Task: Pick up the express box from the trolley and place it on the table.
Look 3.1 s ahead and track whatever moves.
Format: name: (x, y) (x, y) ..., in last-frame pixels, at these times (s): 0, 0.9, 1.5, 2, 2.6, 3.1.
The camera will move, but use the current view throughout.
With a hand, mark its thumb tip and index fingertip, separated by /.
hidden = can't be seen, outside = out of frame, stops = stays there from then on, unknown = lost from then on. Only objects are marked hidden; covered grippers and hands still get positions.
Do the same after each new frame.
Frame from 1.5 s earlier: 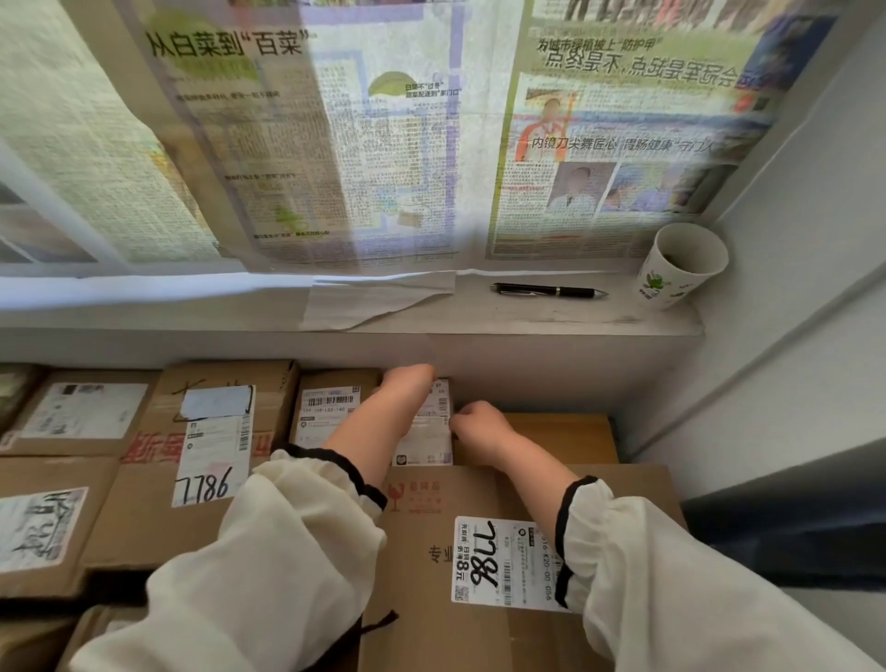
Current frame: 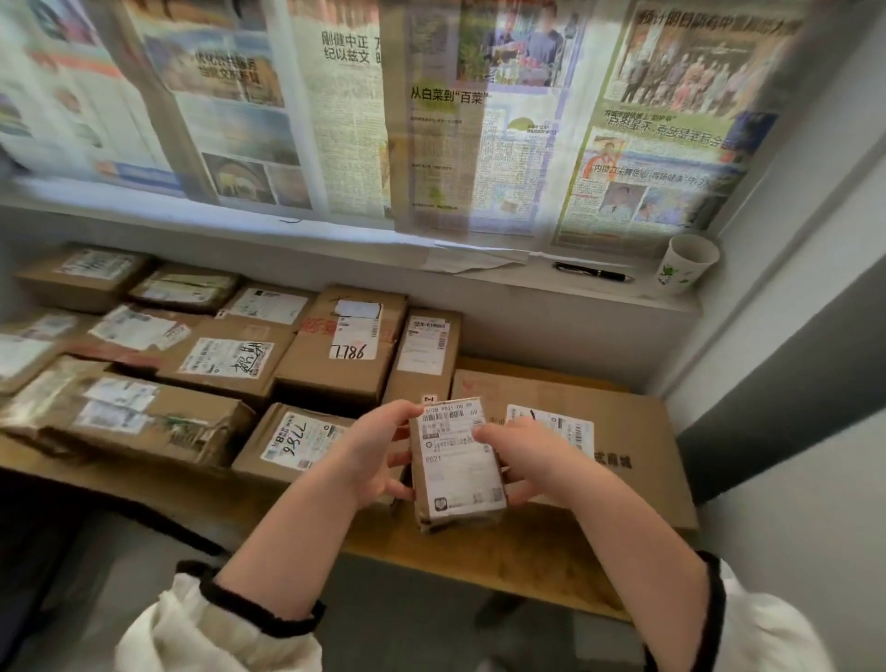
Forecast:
small parcel with white shipping label: (457, 461) (455, 544) (485, 541) (485, 541) (485, 541) (495, 463)
large flat cardboard box marked 7786: (574, 446) (574, 446) (558, 433) (555, 376) (557, 369) (557, 369)
left hand: (425, 413)/(436, 420) (447, 550)/(424, 560) (488, 481)/(499, 423) (489, 416)/(498, 369) (471, 429)/(476, 420) (478, 453)/(456, 406)
right hand: (470, 432)/(476, 441) (461, 520)/(467, 515) (621, 505)/(659, 454) (610, 435)/(642, 392) (547, 507)/(551, 529) (522, 468)/(519, 467)

